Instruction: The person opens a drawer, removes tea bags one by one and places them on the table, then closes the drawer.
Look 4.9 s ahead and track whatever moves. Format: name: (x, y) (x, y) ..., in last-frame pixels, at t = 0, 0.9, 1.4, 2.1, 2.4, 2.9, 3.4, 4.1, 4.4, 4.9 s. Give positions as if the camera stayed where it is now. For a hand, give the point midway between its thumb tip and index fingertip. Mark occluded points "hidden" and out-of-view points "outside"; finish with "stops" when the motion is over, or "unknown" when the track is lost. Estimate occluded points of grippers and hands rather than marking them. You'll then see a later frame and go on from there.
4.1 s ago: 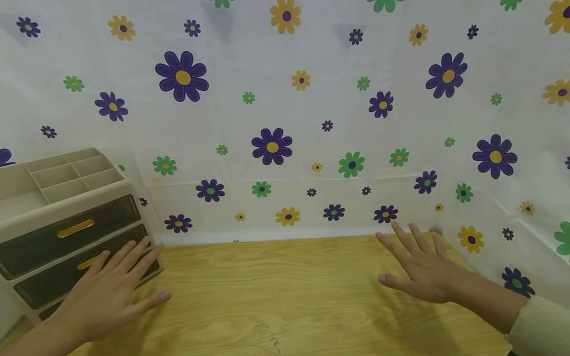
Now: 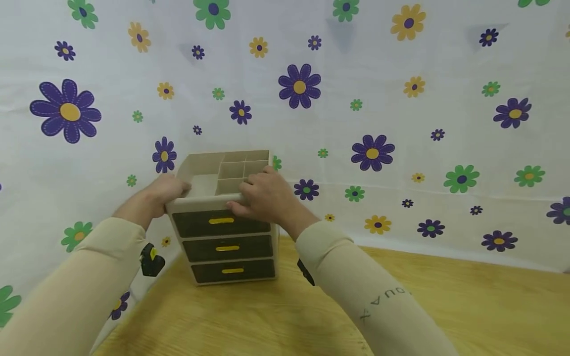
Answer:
beige desktop drawer organizer: (226, 214) (289, 218) (339, 218) (398, 220) (398, 216) stops
translucent drawer with yellow handle: (222, 222) (287, 225) (338, 225) (401, 226) (401, 220) (397, 217) stops
left hand: (187, 188) (248, 183) (292, 183) (339, 180) (339, 177) (338, 174) (344, 183) stops
right hand: (233, 200) (299, 204) (351, 205) (412, 203) (411, 198) (408, 194) stops

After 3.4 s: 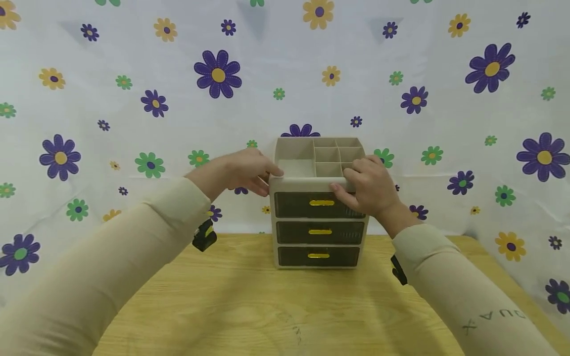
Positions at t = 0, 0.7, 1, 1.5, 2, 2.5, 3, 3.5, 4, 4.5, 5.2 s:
translucent drawer with yellow handle: (321, 205) (320, 206) (320, 205) (320, 206) (321, 205) (321, 205) (320, 206) (322, 213) (323, 217) (323, 219) (325, 229)
right hand: (329, 184) (330, 183) (330, 182) (329, 184) (327, 179) (313, 201) (313, 201) (314, 208) (317, 214) (318, 220) (319, 232)

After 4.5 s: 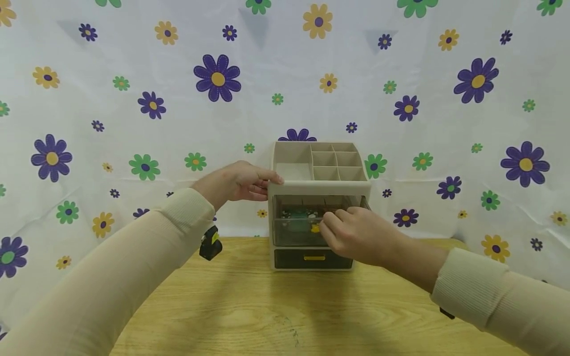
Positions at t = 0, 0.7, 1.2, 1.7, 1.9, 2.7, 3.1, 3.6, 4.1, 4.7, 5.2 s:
translucent drawer with yellow handle: (321, 222) (322, 231) (322, 237) stops
red and black tea bag: hidden (332, 230) (332, 230) (332, 230) (332, 230) (332, 230) (332, 232) (336, 229) (340, 227) (343, 210) (356, 170)
right hand: (316, 222) (318, 234) (319, 244) (320, 245) (322, 227) (319, 227) (321, 229) (319, 223) (321, 212) (320, 190) (345, 153)

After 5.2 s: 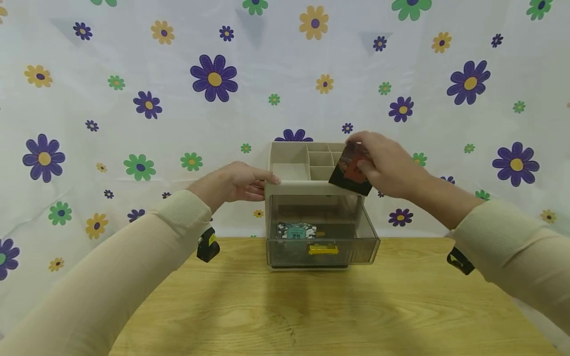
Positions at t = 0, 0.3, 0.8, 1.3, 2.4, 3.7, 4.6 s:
beige desktop drawer organizer: (315, 204) (315, 204) (314, 204) (295, 204) stops
translucent drawer with yellow handle: (320, 237) (320, 237) (320, 237) (299, 238) stops
red and black tea bag: (354, 168) (379, 155) (391, 174) (394, 208) (377, 261) (376, 262) (367, 247)
left hand: (267, 181) (267, 181) (266, 181) (248, 181) stops
right hand: (342, 153) (368, 141) (377, 162) (370, 194) (355, 247) (359, 276) (350, 259)

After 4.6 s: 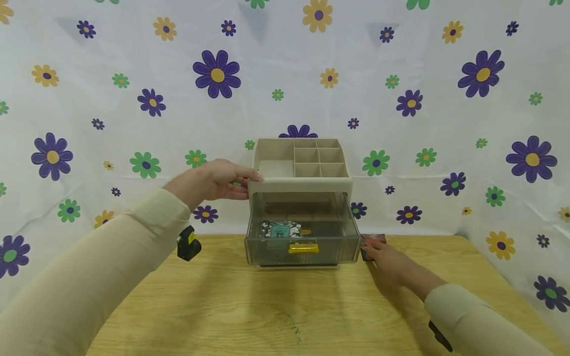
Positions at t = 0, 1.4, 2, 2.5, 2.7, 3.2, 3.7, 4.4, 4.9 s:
teal and black tea bag: (281, 231) (281, 231) (281, 231) (281, 231) (281, 231) (281, 231) (278, 231) (280, 225) (304, 188)
right hand: (356, 257) (354, 250) (361, 241) (366, 188) (358, 172) (300, 201) (276, 217) (278, 214) (310, 177)

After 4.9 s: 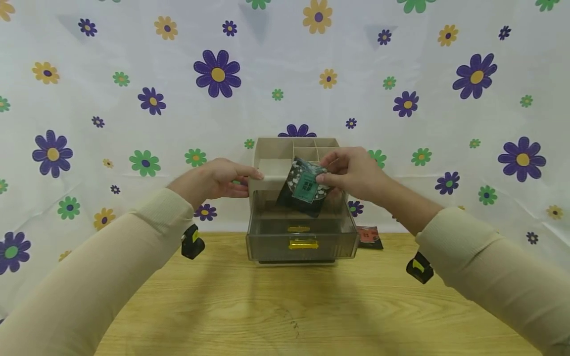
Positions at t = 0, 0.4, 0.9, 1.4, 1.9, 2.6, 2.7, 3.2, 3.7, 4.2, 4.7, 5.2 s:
teal and black tea bag: (304, 187) (359, 146) (398, 169) (401, 206) (406, 233) (406, 248) (406, 248) (407, 249) (408, 249) (418, 257) (415, 256) (402, 246)
right hand: (309, 176) (361, 145) (397, 165) (397, 200) (399, 221) (395, 235) (393, 235) (394, 233) (392, 235) (396, 240) (408, 261) (387, 250)

